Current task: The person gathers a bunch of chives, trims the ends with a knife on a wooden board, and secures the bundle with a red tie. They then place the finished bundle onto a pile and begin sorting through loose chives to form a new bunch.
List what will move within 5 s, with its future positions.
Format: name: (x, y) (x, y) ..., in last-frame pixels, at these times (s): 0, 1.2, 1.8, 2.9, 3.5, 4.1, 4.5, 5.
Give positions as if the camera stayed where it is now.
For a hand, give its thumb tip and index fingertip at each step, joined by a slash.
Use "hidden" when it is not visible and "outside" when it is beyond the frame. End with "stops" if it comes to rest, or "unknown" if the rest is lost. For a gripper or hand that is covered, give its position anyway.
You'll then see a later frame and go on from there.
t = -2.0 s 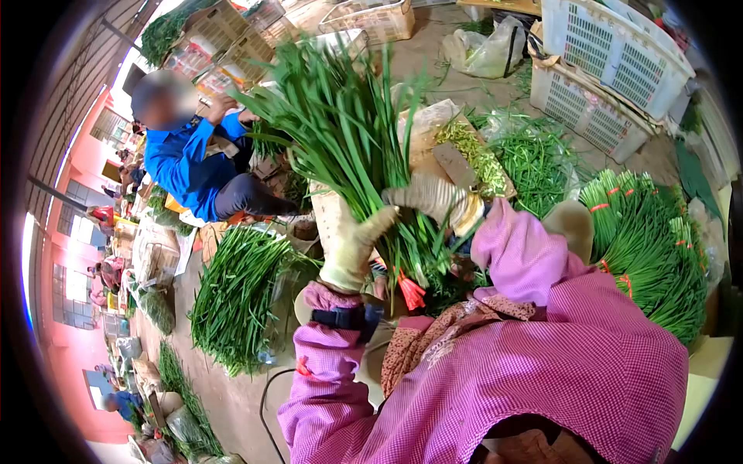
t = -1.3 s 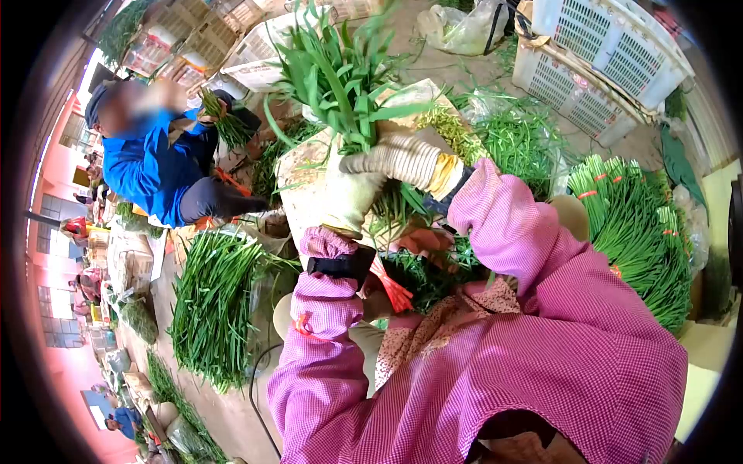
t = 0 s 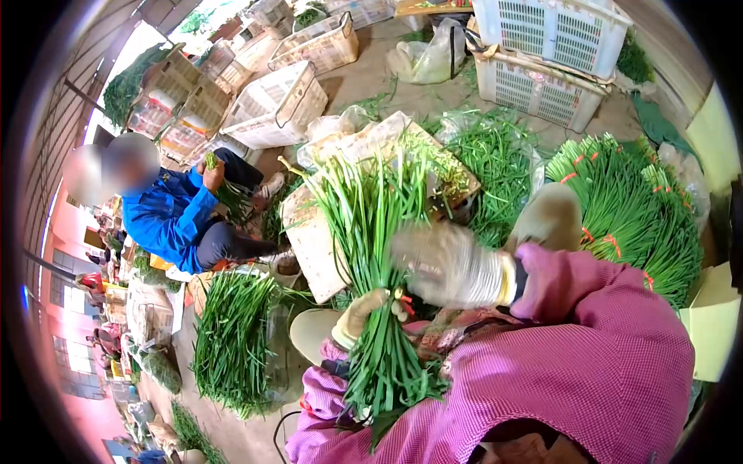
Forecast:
bunch of green chives: (377, 267) (374, 317) (359, 317) (346, 315) (342, 313) (336, 307) stops
red tie: (403, 302) (345, 177) stops
left hand: (381, 296)/(394, 295) (380, 361)/(384, 346) (364, 360)/(354, 334) (322, 360)/(306, 330) (321, 356)/(308, 327) (305, 349)/(300, 320) (294, 347)/(292, 327) (294, 346)/(293, 328)
right hand: (416, 282)/(393, 248) (436, 171)/(433, 171) (414, 214)/(423, 208) (395, 253)/(403, 246) (404, 280)/(411, 270) (392, 283)/(383, 286) (381, 254)/(378, 253) (390, 240)/(386, 236)

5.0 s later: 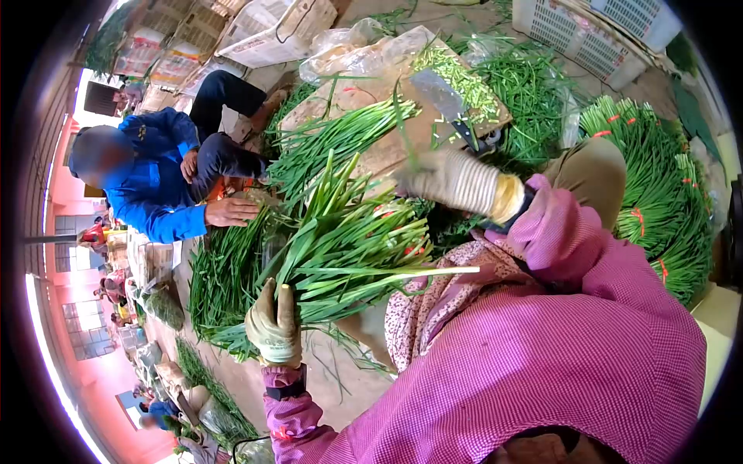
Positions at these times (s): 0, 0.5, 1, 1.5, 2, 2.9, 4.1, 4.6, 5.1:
bunch of green chives: (337, 258) (344, 265) (335, 269) (341, 273) (336, 270) (342, 272) (349, 304) (330, 263) (357, 254)
left hand: (287, 297)/(284, 281) (289, 297)/(290, 283) (283, 300)/(284, 286) (284, 312)/(286, 301) (279, 308)/(279, 297) (290, 313)/(293, 293) (302, 327)/(302, 305) (313, 310)/(274, 281) (332, 304)/(301, 268)
right hand: (409, 173)/(403, 166) (412, 208)/(404, 203) (377, 227)/(369, 215) (390, 187)/(390, 191) (413, 169)/(411, 180) (378, 216)/(362, 217) (416, 234)/(388, 226) (511, 149)/(496, 137) (372, 182)/(371, 188)

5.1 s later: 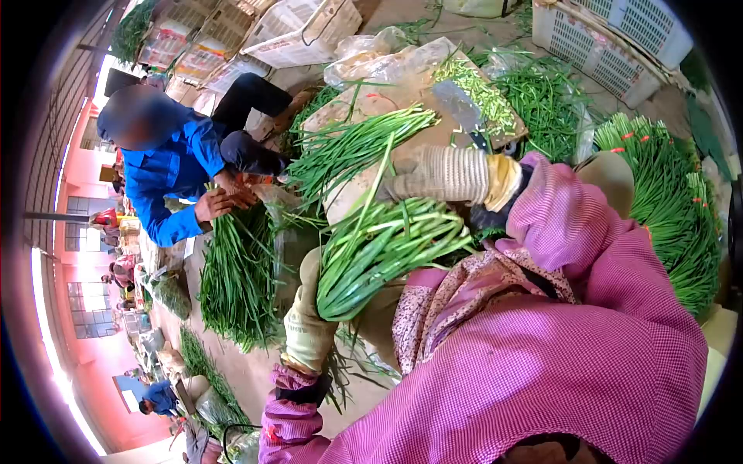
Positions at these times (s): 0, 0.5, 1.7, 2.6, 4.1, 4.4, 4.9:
bunch of green chives: (371, 253) (366, 258) (383, 261) (386, 268) (397, 271) (393, 275) (401, 277)
left hand: (343, 299)/(316, 261) (337, 308)/(308, 273) (364, 310)/(337, 275) (387, 319)/(379, 293) (413, 327)/(404, 302) (406, 327)/(408, 313) (395, 318)/(416, 312)
right hand: (391, 182)/(389, 188) (431, 188)/(418, 176) (451, 151)/(452, 161) (409, 215)/(423, 194) (393, 276)/(400, 259) (429, 194)/(416, 195) (436, 177)/(440, 177)

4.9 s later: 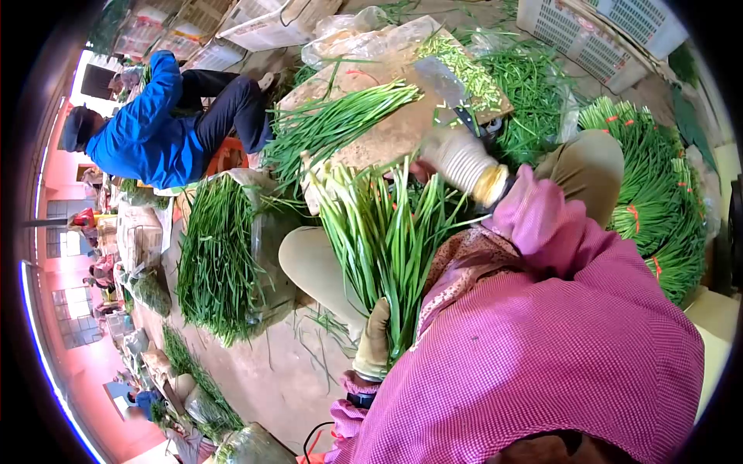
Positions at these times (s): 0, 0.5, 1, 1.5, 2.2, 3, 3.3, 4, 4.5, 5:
bunch of green chives: (389, 255) (397, 256) (396, 252) (400, 262) (400, 249) (401, 247) (394, 248) (394, 254) (392, 252) (394, 245)
left hand: (385, 299)/(406, 292) (380, 291)/(411, 283) (377, 292)/(410, 283) (385, 293)/(417, 286) (399, 299)/(412, 291) (391, 290)/(414, 282) (386, 292)/(414, 283) (380, 307)/(398, 287) (415, 324)/(412, 306) (414, 325)/(410, 304)
right hand: (423, 149)/(426, 150) (357, 189)/(358, 165) (390, 133)/(399, 122) (384, 206)/(382, 190) (418, 159)/(433, 148) (371, 132)/(376, 125) (375, 130)/(379, 111) (420, 69)/(429, 56) (421, 201)/(427, 187) (408, 146)/(406, 133)

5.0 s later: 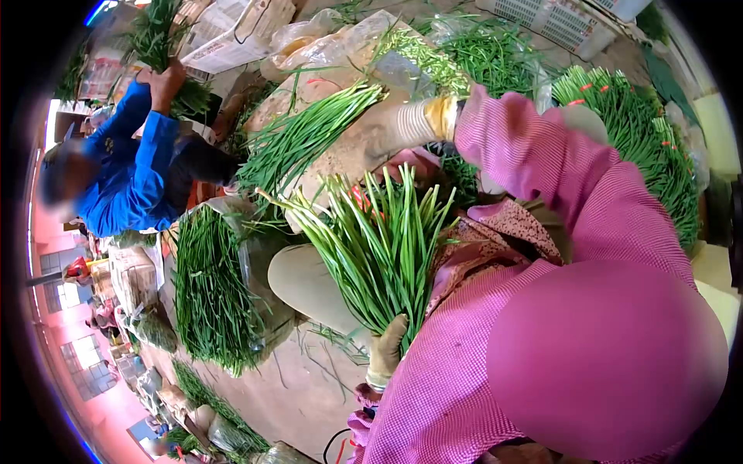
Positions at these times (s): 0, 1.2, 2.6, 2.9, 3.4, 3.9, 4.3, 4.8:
bunch of green chives: (381, 255) (370, 270) (372, 273) (395, 262) (371, 320) (392, 292) (380, 299) (402, 286)
left hand: (413, 332)/(407, 312) (389, 331)/(386, 316) (394, 330)/(355, 312) (412, 339)/(364, 308) (316, 325)/(303, 297) (369, 310)/(389, 267) (365, 318)/(375, 290) (381, 310)/(380, 270)
right hand: (378, 153)/(374, 139) (447, 126)/(447, 121) (344, 231)/(336, 253) (349, 240)/(340, 262) (319, 260)/(317, 277) (309, 223)/(307, 238) (352, 95)/(331, 123) (341, 220)/(319, 207)

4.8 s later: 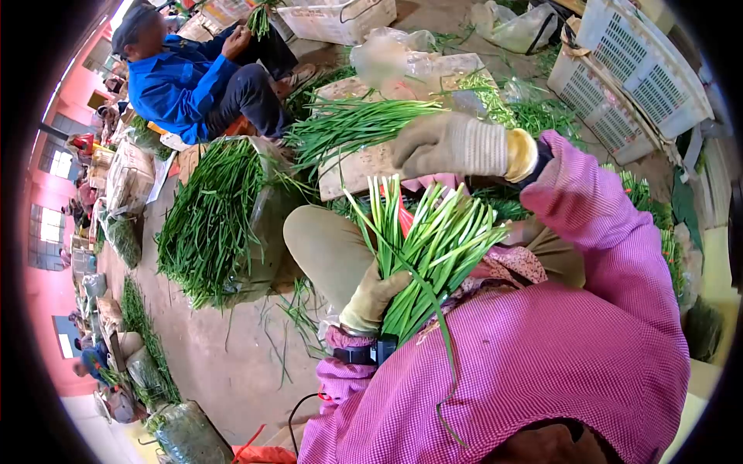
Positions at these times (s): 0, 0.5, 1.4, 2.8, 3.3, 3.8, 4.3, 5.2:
bunch of green chives: (430, 261) (429, 258) (433, 254) (396, 257) (412, 251) (421, 250) (418, 250) (411, 250)
left hand: (408, 271)/(411, 244) (400, 253)/(409, 254) (412, 256)/(419, 255) (377, 256)/(400, 249) (394, 245)/(406, 235) (411, 253)/(405, 234) (410, 253)/(401, 238) (392, 242)/(403, 242)
right hand: (419, 174)/(402, 159) (419, 211)/(408, 205) (389, 124)/(383, 118) (422, 225)/(404, 214) (427, 188)/(434, 169) (457, 153)/(454, 146) (504, 109)/(512, 107) (454, 203)/(448, 189)

